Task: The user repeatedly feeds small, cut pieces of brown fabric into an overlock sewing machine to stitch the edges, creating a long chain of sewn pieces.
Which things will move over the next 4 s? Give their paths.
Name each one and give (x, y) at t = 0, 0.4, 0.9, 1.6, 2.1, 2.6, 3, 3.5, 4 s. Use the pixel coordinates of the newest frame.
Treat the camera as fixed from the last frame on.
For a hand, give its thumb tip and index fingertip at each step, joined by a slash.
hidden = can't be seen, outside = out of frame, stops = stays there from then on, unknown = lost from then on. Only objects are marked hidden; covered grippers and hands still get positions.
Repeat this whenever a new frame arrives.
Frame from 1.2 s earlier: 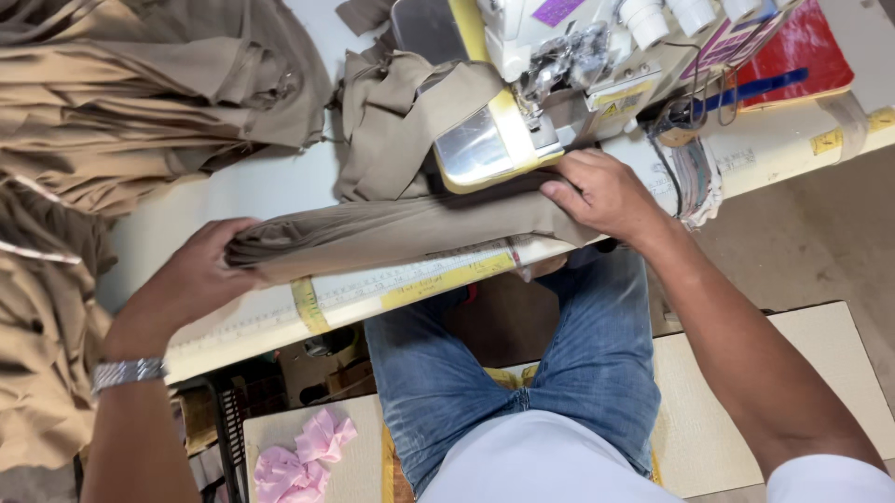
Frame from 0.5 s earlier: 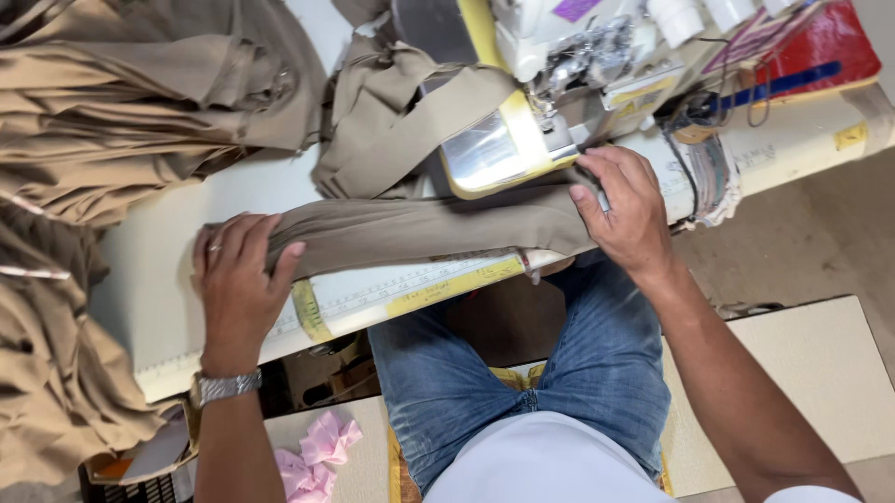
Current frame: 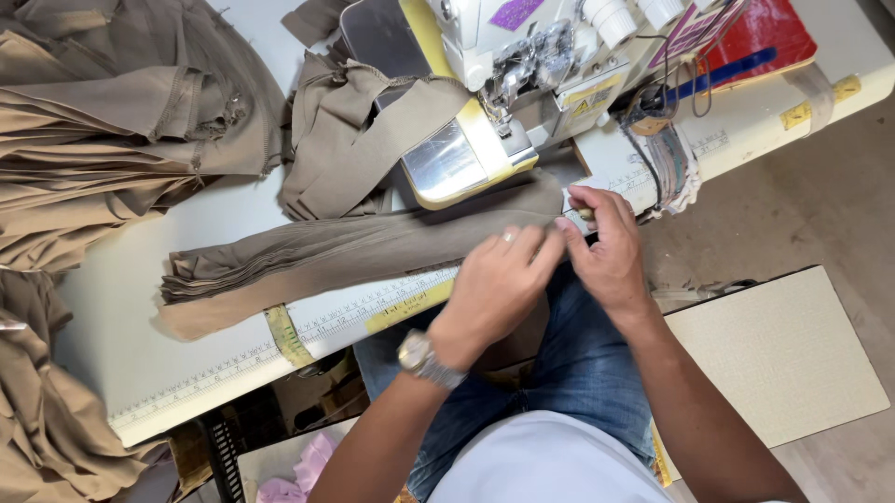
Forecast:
single brown fabric strip: hidden hidden hidden (377, 261) (420, 246) (457, 305) (514, 321) stops
left hand: (542, 258)/(546, 252) (548, 245)/(548, 243) (552, 235)/(549, 232) (538, 262)/(545, 249) (180, 334)/(173, 287) (376, 348)/(372, 357) (523, 307)/(519, 300) (508, 312)/(507, 315) (508, 313)/(500, 315)
right hand: (561, 227)/(573, 195) (606, 238)/(606, 220) (585, 227)/(580, 216) (560, 234)/(557, 221) (613, 186)/(615, 172) (538, 280)/(539, 288) (529, 304)/(519, 310) (515, 310)/(503, 317) (522, 316)/(506, 325)

